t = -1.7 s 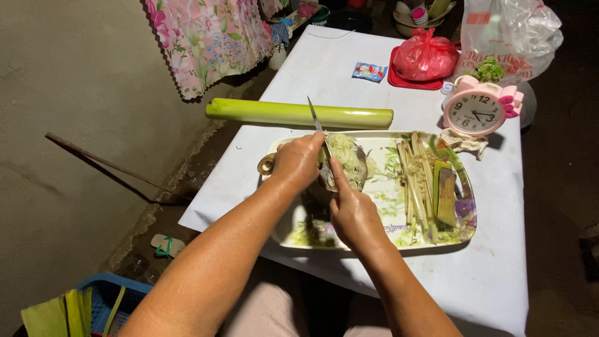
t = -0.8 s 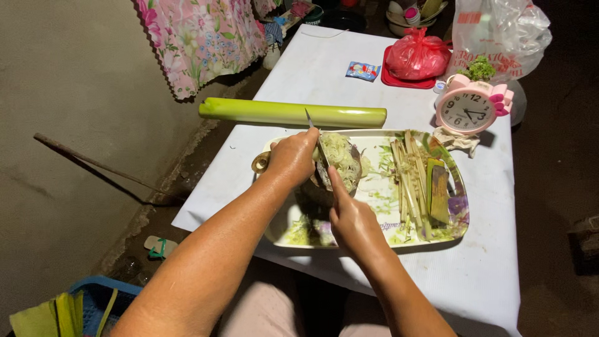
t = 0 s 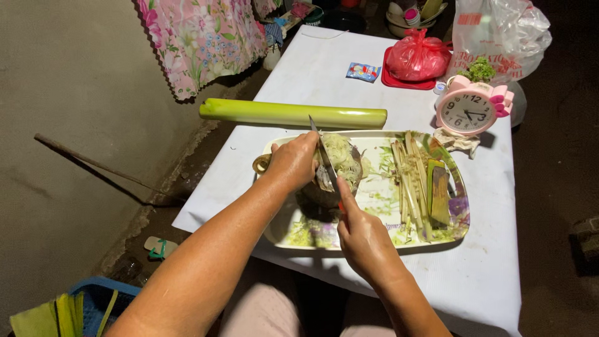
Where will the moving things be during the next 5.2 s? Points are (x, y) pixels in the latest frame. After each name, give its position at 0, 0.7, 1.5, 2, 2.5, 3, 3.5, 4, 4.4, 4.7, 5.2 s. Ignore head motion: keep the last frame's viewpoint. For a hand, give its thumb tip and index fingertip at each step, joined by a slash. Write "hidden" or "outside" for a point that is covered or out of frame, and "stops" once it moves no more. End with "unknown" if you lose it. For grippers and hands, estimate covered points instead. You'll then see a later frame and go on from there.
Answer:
orange-handled knife: (329, 168) (321, 150) (328, 170) (333, 171) (321, 148) (332, 167) (322, 147) (325, 153) (325, 165) (329, 168) (332, 160)
right hand: (342, 219)/(344, 175) (333, 196)/(331, 156) (339, 212)/(338, 171) (350, 222)/(348, 178) (336, 191)/(331, 153) (349, 220)/(347, 176) (334, 190)/(329, 147) (336, 196)/(334, 155) (339, 208)/(337, 167) (342, 208)/(340, 165) (345, 212)/(345, 169)

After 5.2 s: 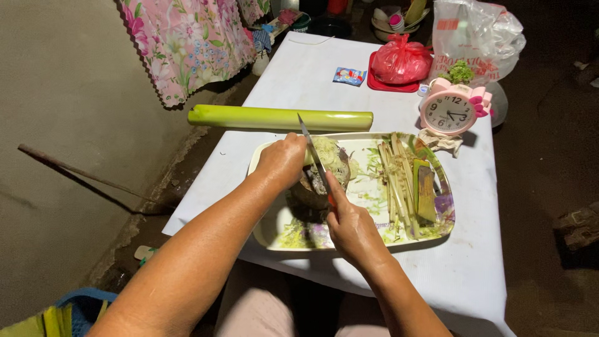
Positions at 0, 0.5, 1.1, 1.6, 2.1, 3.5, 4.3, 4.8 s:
orange-handled knife: (317, 163) (307, 147) (309, 156) (328, 150) (326, 151) (330, 164) (379, 204) (389, 204)
short pale peeled banana stalk: (284, 158) (282, 158) (282, 161) (285, 161) (277, 170) (285, 179) (282, 167) (285, 154)
left hand: (294, 167)/(299, 148) (295, 163)/(299, 146) (297, 164)/(300, 147) (288, 173)/(301, 146) (317, 198)/(344, 164) (295, 191)/(350, 168) (285, 175)/(339, 148) (303, 164)/(330, 112)
right hand: (332, 213)/(331, 171) (320, 193)/(318, 153) (322, 198)/(320, 161) (341, 190)/(345, 159) (345, 195)/(347, 171) (344, 202)/(363, 173) (404, 240)/(417, 224) (430, 239)/(427, 218)

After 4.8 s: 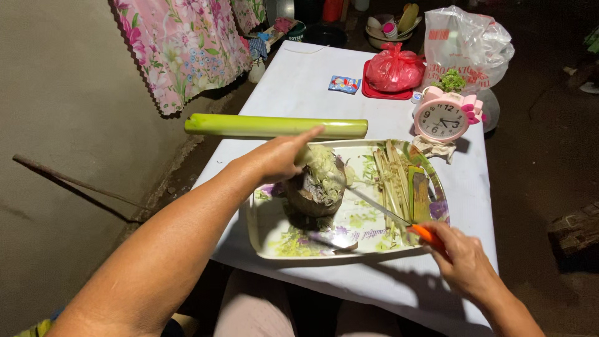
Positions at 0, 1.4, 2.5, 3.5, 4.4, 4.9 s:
orange-handled knife: (386, 212) (354, 182) (357, 155) (361, 159) (323, 196) (322, 189)
left hand: (299, 172)/(325, 121) (291, 165)/(276, 115) (292, 161)/(273, 116) (296, 166)/(281, 131) (290, 164)/(282, 134) (281, 175)/(295, 154)
right hand: (427, 246)/(424, 225) (409, 178)/(392, 172) (400, 180)/(393, 167) (406, 176)/(394, 166) (345, 236)/(344, 218) (336, 235)/(340, 202)

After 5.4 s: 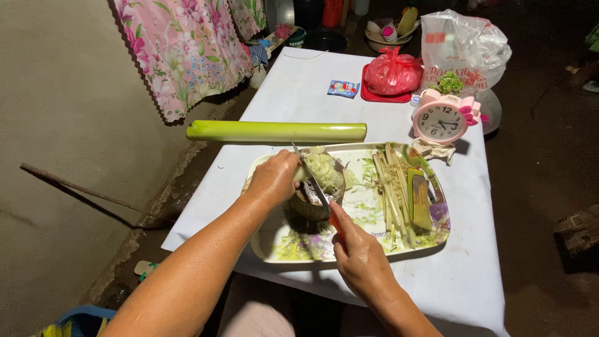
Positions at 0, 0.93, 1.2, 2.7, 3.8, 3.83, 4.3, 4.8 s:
orange-handled knife: (317, 190) (305, 168) (306, 169) (320, 182) (309, 167) (307, 165) (310, 177) (314, 176)
right hand: (336, 239)/(334, 201) (324, 221)/(320, 182) (324, 221)/(319, 180) (336, 231)/(335, 191) (323, 215)/(322, 176) (322, 211)/(320, 172) (324, 220)/(321, 183) (330, 219)/(326, 177)

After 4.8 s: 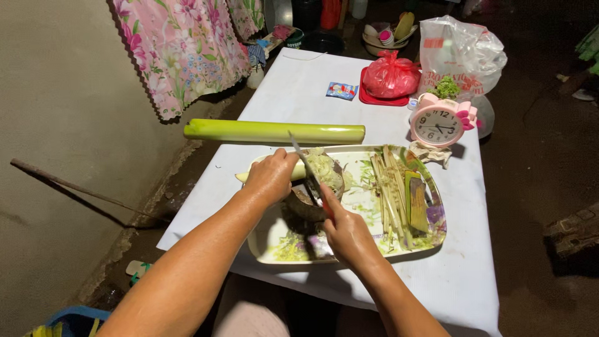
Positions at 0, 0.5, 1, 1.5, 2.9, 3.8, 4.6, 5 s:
orange-handled knife: (311, 176) (311, 180) (303, 163) (305, 168) (306, 174) (309, 176) (310, 175) (300, 162)
right hand: (327, 219)/(322, 177) (328, 226)/(325, 185) (319, 207)/(316, 168) (321, 215)/(318, 176) (324, 212)/(318, 177) (327, 226)/(323, 185) (328, 224)/(323, 184) (319, 209)/(314, 173)

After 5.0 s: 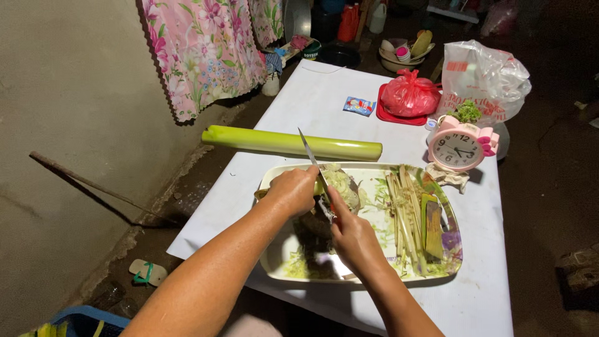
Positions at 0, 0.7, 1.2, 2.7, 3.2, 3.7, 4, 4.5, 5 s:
orange-handled knife: (320, 176) (324, 181) (328, 188) (322, 183) (328, 199) (328, 190) (327, 188) (324, 184) (327, 190)
right hand: (337, 227)/(334, 188) (340, 225)/(336, 186) (345, 238)/(341, 198) (337, 225)/(335, 190) (341, 233)/(348, 228) (342, 232)/(348, 221) (339, 231)/(347, 225) (336, 220)/(343, 219) (339, 223)/(344, 211)

